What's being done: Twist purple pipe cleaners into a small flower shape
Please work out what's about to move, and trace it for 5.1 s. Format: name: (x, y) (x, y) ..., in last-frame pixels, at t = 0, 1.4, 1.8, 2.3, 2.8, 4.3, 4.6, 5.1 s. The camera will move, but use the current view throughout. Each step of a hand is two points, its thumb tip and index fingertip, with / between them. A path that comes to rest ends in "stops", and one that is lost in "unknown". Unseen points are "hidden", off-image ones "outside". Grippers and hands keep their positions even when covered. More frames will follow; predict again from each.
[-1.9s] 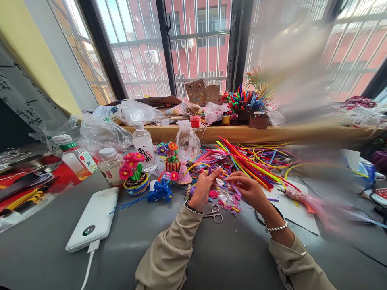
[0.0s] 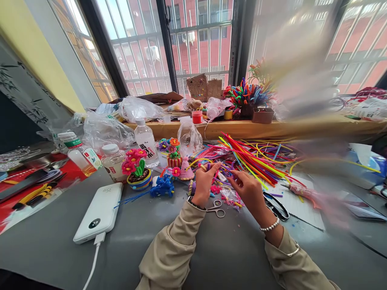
left hand: (222, 163)/(220, 167) (220, 164)/(218, 170) (219, 161)/(223, 166) (224, 166)/(225, 167) (226, 169)/(224, 169) (229, 174)/(225, 173) (230, 175)/(225, 175) (230, 180)/(225, 176)
right hand: (230, 177)/(228, 172) (231, 174)/(232, 178) (233, 174)/(233, 176) (225, 178)/(225, 179) (222, 182)/(223, 183) (229, 176)/(229, 178) stops

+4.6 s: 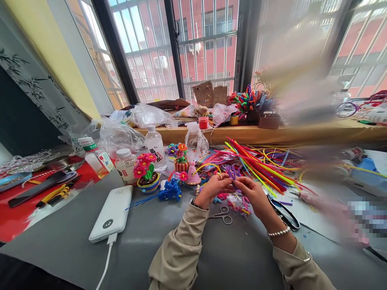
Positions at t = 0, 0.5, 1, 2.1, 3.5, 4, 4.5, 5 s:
bunch of short purple pipe cleaners: (233, 175) (234, 174) (238, 172) (241, 176) (241, 175) (240, 176) (222, 164) (216, 163)
left hand: (237, 180)/(232, 180) (238, 185)/(232, 181) (239, 185)/(234, 181) (240, 187)/(237, 185) (242, 188)/(240, 185) (245, 193)/(242, 191) (228, 175)/(226, 174) (224, 172)/(220, 168)
right hand: (235, 182)/(235, 183) (234, 181)/(235, 182) (237, 179)/(238, 182) (239, 181)/(238, 182) (246, 177)/(245, 176) (243, 179)/(241, 182) (236, 188)/(235, 190) (243, 178)/(242, 179)

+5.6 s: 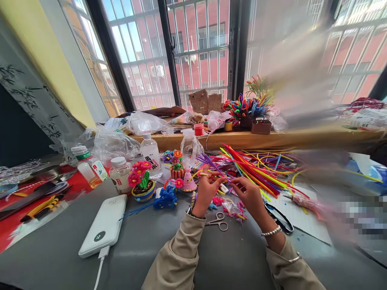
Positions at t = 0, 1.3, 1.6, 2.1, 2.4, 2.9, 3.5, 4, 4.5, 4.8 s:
bunch of short purple pipe cleaners: (216, 169) (177, 155) (159, 155) (214, 165) (219, 174) (233, 181) (240, 184) (238, 184) stops
left hand: (226, 178)/(215, 164) (190, 162)/(186, 156) (178, 162)/(169, 156) (215, 177)/(217, 164) (217, 178)/(218, 166) (228, 182)/(222, 167) (238, 190)/(229, 171) (238, 189)/(226, 171) (239, 196)/(227, 175) (239, 195)/(228, 175)
right hand: (232, 183)/(230, 184) (247, 180)/(248, 184) (246, 178)/(248, 181) (234, 185)/(236, 187) (235, 189)/(233, 193) (243, 181)/(241, 182) (248, 175)/(246, 176) (245, 177)/(240, 178) stops

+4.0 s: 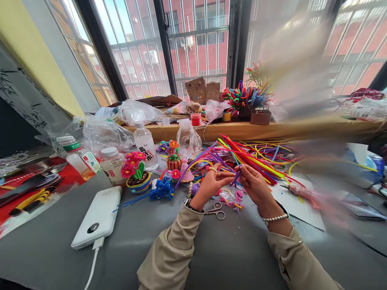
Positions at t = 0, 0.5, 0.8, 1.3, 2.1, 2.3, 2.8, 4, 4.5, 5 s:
bunch of short purple pipe cleaners: (236, 175) (232, 176) (233, 175) (233, 175) (232, 175) (231, 175) (233, 176) (226, 178) stops
left hand: (235, 180)/(224, 162) (237, 186)/(224, 166) (236, 185)/(225, 166) (236, 185)/(223, 167) (236, 185)/(222, 167) (236, 185)/(222, 167) (235, 186)/(222, 167) (220, 180)/(207, 165) stops
right hand: (242, 167)/(238, 169) (238, 168)/(234, 171) (240, 168)/(237, 171) (239, 168)/(237, 170) (238, 169)/(237, 171) (237, 169)/(237, 170) (239, 168)/(237, 168) (236, 179)/(233, 176) stops

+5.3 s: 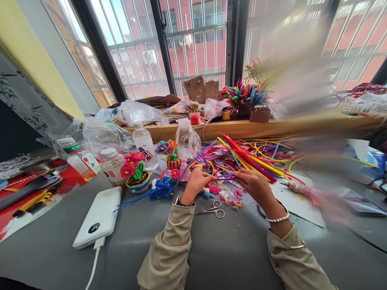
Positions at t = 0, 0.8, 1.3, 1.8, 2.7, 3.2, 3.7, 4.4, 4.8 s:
bunch of short purple pipe cleaners: (223, 177) (217, 171) (223, 157) (220, 162) (229, 169) (231, 173) (230, 177) (214, 159) (216, 159)
left hand: (217, 179)/(209, 166) (216, 173)/(208, 162) (221, 167)/(218, 165) (226, 171)/(226, 171) (234, 181)/(232, 181) (236, 188)/(232, 189) (230, 188)/(230, 192) (218, 170)/(216, 168) (222, 171)/(219, 170)
right hand: (233, 178)/(228, 173) (233, 176)/(231, 177) (242, 166)/(242, 166) (229, 173)/(229, 171) (231, 172)/(231, 171) (230, 174)/(232, 180) (233, 173)/(233, 178) (243, 176)/(244, 178) (246, 172)/(247, 174)

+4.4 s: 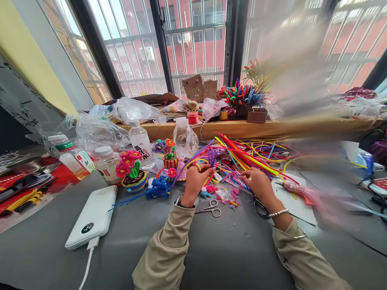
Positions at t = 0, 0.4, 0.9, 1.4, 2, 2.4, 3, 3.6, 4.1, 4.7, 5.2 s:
bunch of short purple pipe cleaners: (212, 159) (214, 159) (204, 152) (209, 156) (217, 158) (222, 158) (232, 170) (233, 173) (225, 178) (228, 182) (229, 175)
single purple pipe cleaner: (237, 172) (239, 167) (236, 167) (227, 192) (233, 195) hidden hidden hidden hidden hidden hidden
left hand: (216, 169)/(214, 168) (220, 170)/(217, 170) (210, 161)/(211, 159) (220, 169)/(212, 155) (225, 174)/(220, 161) (214, 165)/(224, 157) (226, 178)/(240, 173) (219, 166)/(227, 164) (227, 183)/(231, 179) (230, 186)/(229, 185) (231, 182)/(230, 183)
right hand: (240, 176)/(241, 177) (243, 172)/(244, 174) (241, 175)/(240, 177) (228, 186)/(227, 188) (226, 182)/(227, 188) (244, 168)/(241, 174) (238, 176)/(238, 172) (241, 177)/(239, 173) (234, 184)/(230, 182) (234, 183)/(228, 176) (232, 179)/(229, 176)

